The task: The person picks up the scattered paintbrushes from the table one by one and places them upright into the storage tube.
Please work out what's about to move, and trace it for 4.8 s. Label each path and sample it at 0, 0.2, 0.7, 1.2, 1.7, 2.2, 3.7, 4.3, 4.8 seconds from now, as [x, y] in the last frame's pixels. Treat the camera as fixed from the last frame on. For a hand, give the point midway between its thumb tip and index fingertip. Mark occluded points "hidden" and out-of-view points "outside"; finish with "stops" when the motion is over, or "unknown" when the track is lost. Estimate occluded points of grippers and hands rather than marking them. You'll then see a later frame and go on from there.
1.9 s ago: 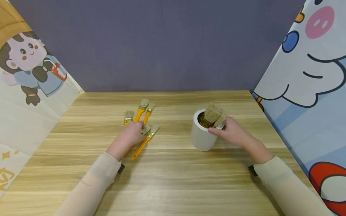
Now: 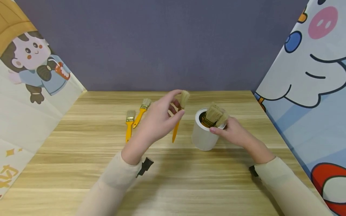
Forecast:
yellow-handled paintbrush: [179, 116] [185, 115] [192, 102] [196, 99] [204, 98] [204, 110] [204, 114] stops
left hand: [186, 102] [191, 100] [194, 87] [197, 81] [206, 82] [209, 97] [159, 116] [157, 131] [156, 132]

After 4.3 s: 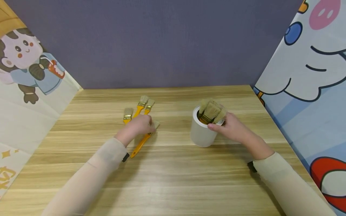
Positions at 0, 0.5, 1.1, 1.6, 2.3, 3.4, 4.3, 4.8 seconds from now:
yellow-handled paintbrush: [145, 139] [144, 138] [145, 137] [145, 136] [151, 128] [180, 96] [205, 92] [206, 97]
left hand: [154, 129] [154, 130] [154, 130] [155, 128] [160, 116] [187, 82] [213, 80] [214, 87]

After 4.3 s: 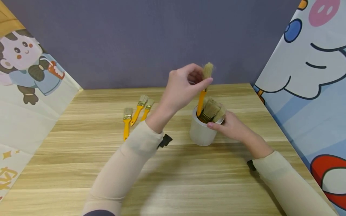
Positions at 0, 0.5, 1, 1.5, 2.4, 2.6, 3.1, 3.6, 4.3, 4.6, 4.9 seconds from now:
yellow-handled paintbrush: [204, 91] [204, 96] [201, 106] [201, 111] stops
left hand: [211, 79] [212, 86] [208, 94] [205, 94] [202, 101] [188, 99] [146, 104] [131, 115] [128, 120] stops

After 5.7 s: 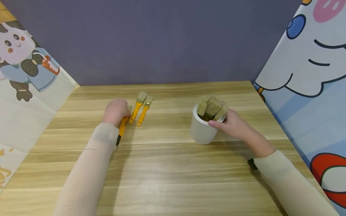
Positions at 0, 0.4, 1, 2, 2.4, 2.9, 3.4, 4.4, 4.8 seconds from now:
wide yellow-handled paintbrush: [123, 124] [122, 123] [119, 115] [154, 87] [183, 83] [207, 87] [207, 95] [203, 106] [203, 111]
left hand: [127, 115] [126, 116] [125, 103] [156, 75] [185, 71] [211, 76] [211, 84] [207, 99] [206, 111]

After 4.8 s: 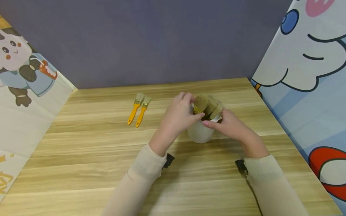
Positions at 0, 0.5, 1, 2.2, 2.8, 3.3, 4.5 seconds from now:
wide yellow-handled paintbrush: [136, 108] [136, 108] [136, 108] [136, 108] [135, 109] [127, 114] [120, 114]
left hand: [201, 109] [205, 102] [205, 105] [145, 89] [140, 102] [129, 112] [127, 99]

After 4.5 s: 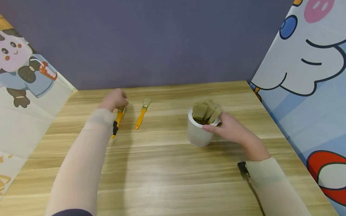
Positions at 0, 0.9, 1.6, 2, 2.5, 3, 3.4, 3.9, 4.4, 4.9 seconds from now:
wide yellow-handled paintbrush: [120, 116] [134, 89] [178, 83] [194, 90] [196, 97] [195, 105] [194, 109] [195, 110] hidden hidden
left hand: [127, 101] [136, 68] [181, 56] [200, 65] [205, 75] [203, 86] [203, 93] [202, 100] [194, 94] [158, 84]

